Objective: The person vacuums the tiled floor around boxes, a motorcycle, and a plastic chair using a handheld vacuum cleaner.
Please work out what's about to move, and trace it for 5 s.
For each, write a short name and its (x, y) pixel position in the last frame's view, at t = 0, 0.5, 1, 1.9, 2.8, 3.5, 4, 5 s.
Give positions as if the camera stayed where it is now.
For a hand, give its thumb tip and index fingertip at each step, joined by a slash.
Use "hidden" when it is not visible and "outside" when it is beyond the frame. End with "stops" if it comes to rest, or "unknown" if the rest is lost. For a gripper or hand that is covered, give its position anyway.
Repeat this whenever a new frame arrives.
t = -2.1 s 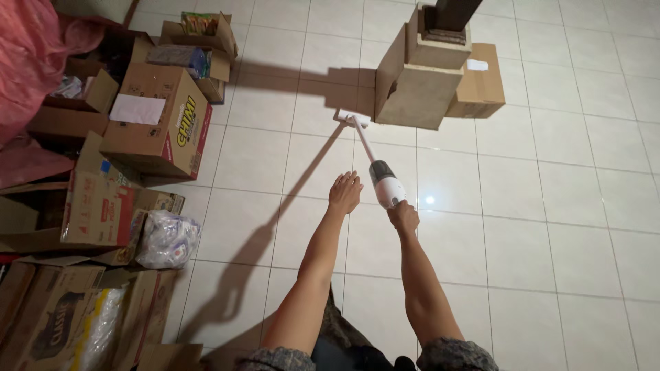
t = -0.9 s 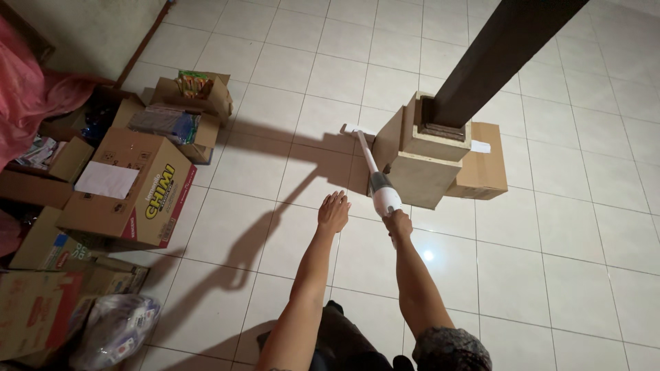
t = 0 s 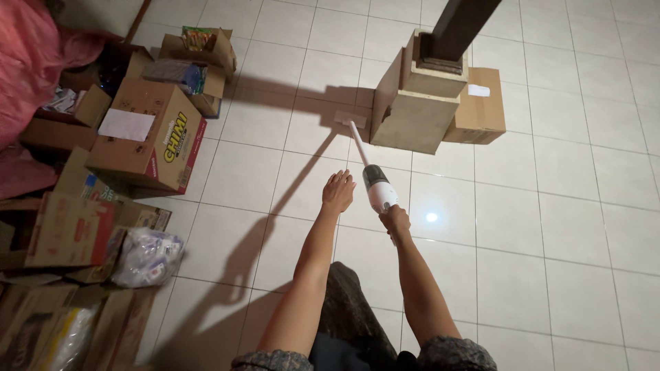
white stick vacuum cleaner: (373, 176) (374, 176) (374, 170) (385, 164) (380, 160) (370, 145) (362, 145) (366, 139)
left hand: (355, 184)/(349, 177) (353, 184)/(347, 176) (356, 182)/(351, 175) (353, 177)/(348, 170) (345, 177)/(341, 171) (340, 160)/(336, 153) (339, 156)/(334, 150) (332, 164)/(327, 156)
right hand: (385, 216)/(389, 215) (387, 215)/(392, 216) (385, 206)/(391, 208) (387, 199)/(392, 199) (380, 194)/(385, 196) (372, 179)/(379, 180) (369, 182)/(375, 183) (365, 172)/(372, 171)

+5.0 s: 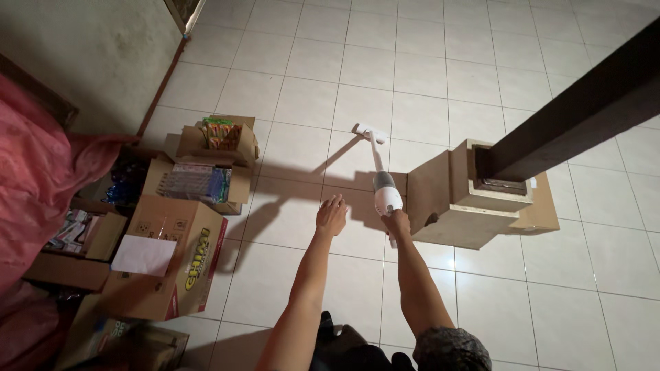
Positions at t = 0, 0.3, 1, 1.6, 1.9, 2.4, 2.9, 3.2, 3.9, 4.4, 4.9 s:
white stick vacuum cleaner: (383, 181) (379, 178) (361, 189) (354, 194) (356, 189) (357, 189) (343, 192) (341, 196) (349, 182) (347, 181) (340, 185)
left hand: (347, 209)/(342, 200) (345, 204)/(339, 196) (339, 207)/(333, 199) (337, 212)/(331, 204) (331, 218)/(326, 210) (328, 218)/(322, 209) (323, 216)/(316, 208) (318, 215)/(312, 207) (321, 217)/(315, 209) (321, 209)/(316, 200) (320, 202)/(314, 195)
right hand: (383, 217)/(390, 214) (381, 214)/(386, 214) (373, 229)/(378, 228) (362, 233)/(370, 230) (364, 226)/(369, 225) (365, 226)/(370, 226) (356, 232)/(363, 229) (359, 234)/(365, 231) (356, 219)/(362, 218) stops

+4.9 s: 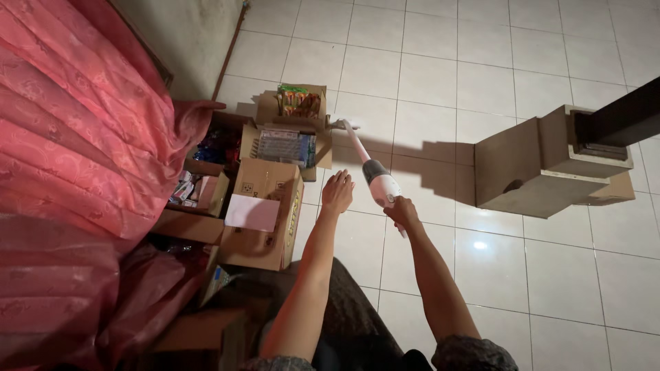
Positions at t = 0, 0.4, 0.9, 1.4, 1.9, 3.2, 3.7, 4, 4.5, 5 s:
white stick vacuum cleaner: (374, 171) (374, 173) (373, 168) (375, 166) (367, 175) (378, 172) (384, 178) stops
left hand: (354, 185)/(348, 178) (354, 186)/(349, 177) (351, 186)/(347, 178) (351, 190)/(346, 182) (354, 192)/(349, 183) (355, 193)/(351, 185) (356, 194)/(352, 187) (357, 197)/(352, 189) (355, 203)/(350, 196) (350, 205)/(344, 198)
right hand: (386, 210)/(393, 208) (381, 211)/(388, 211) (375, 206)/(381, 204) (376, 201)/(384, 202) (370, 209)/(379, 210) (376, 207)/(392, 204) (378, 210)/(391, 216) (384, 213)/(394, 213) (387, 220)/(394, 218) (388, 220)/(396, 219)

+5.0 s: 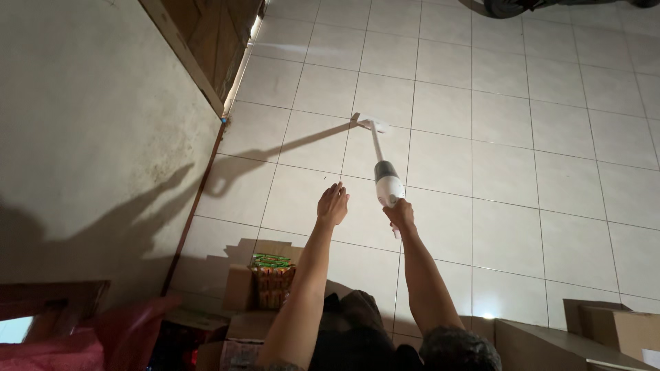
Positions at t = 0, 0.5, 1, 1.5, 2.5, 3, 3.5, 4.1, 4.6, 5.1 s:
white stick vacuum cleaner: (385, 171) (377, 172) (372, 173) (371, 169) (364, 172) (356, 161) (346, 145) (337, 157) (353, 184) (365, 194)
left hand: (348, 196)/(342, 189) (350, 194)/(344, 188) (346, 192)/(340, 186) (342, 193)/(336, 187) (339, 190)/(333, 184) (335, 184)/(329, 179) (326, 173)/(320, 169) (324, 181)/(318, 175) (337, 203)/(330, 196) (349, 215)/(342, 207)
right hand: (386, 209)/(394, 208) (385, 214)/(393, 207) (381, 213)/(390, 210) (376, 206)/(384, 204) (385, 212)/(392, 204) (371, 198)/(377, 191) (358, 179)/(364, 174) (356, 191)/(362, 187) (374, 217)/(382, 211) (383, 228)/(397, 226)

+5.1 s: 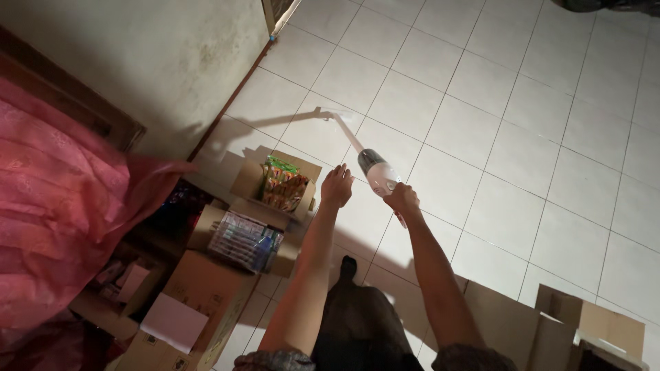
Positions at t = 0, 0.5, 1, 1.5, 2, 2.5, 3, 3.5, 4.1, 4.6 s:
white stick vacuum cleaner: (370, 161) (361, 148) (342, 111) (340, 92) (351, 71) (364, 53) (364, 28) (359, 19) (356, 31) (356, 30)
left hand: (352, 179)/(347, 172) (343, 164)/(339, 158) (325, 128)/(320, 123) (325, 101)/(320, 98) (332, 83)/(326, 81) (344, 63)/(338, 63) (343, 41)/(338, 42) (336, 37)/(331, 38) (332, 43)/(327, 42) (336, 45)/(332, 43)
right hand: (382, 195)/(395, 197) (377, 185)/(385, 182) (348, 142)/(360, 145) (338, 119)/(350, 127) (350, 94)/(359, 106) (366, 76)/(373, 85) (364, 48)/(370, 61) (360, 43)/(366, 51) (365, 57)/(373, 65) (360, 55)/(367, 62)

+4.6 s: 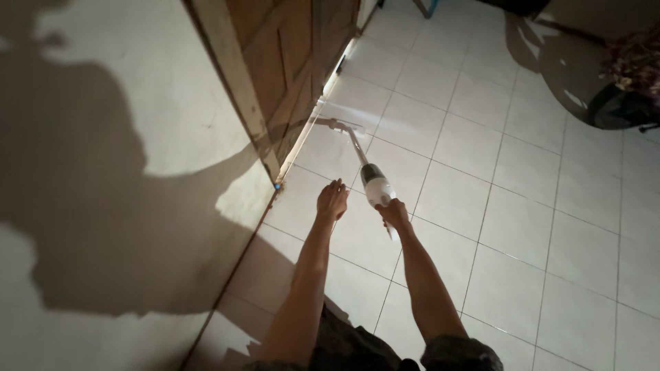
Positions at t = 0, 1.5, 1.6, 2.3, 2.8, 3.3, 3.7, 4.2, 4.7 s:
white stick vacuum cleaner: (371, 174) (370, 182) (372, 182) (367, 147) (375, 109) (383, 88) (387, 74) (391, 49) (390, 59)
left hand: (348, 191)/(342, 184) (345, 195)/(339, 187) (346, 194)/(341, 187) (348, 161)/(343, 157) (350, 123)/(346, 121) (365, 96)/(360, 93) (371, 82)/(367, 81) (373, 70)/(369, 69) (367, 76)/(363, 75)
right hand: (376, 206)/(383, 210) (379, 218)/(388, 222) (381, 217)/(389, 223) (367, 177)/(374, 183) (373, 136)/(380, 144) (379, 114)/(385, 123) (379, 97)/(386, 109) (382, 70)/(388, 83) (383, 80)/(389, 93)

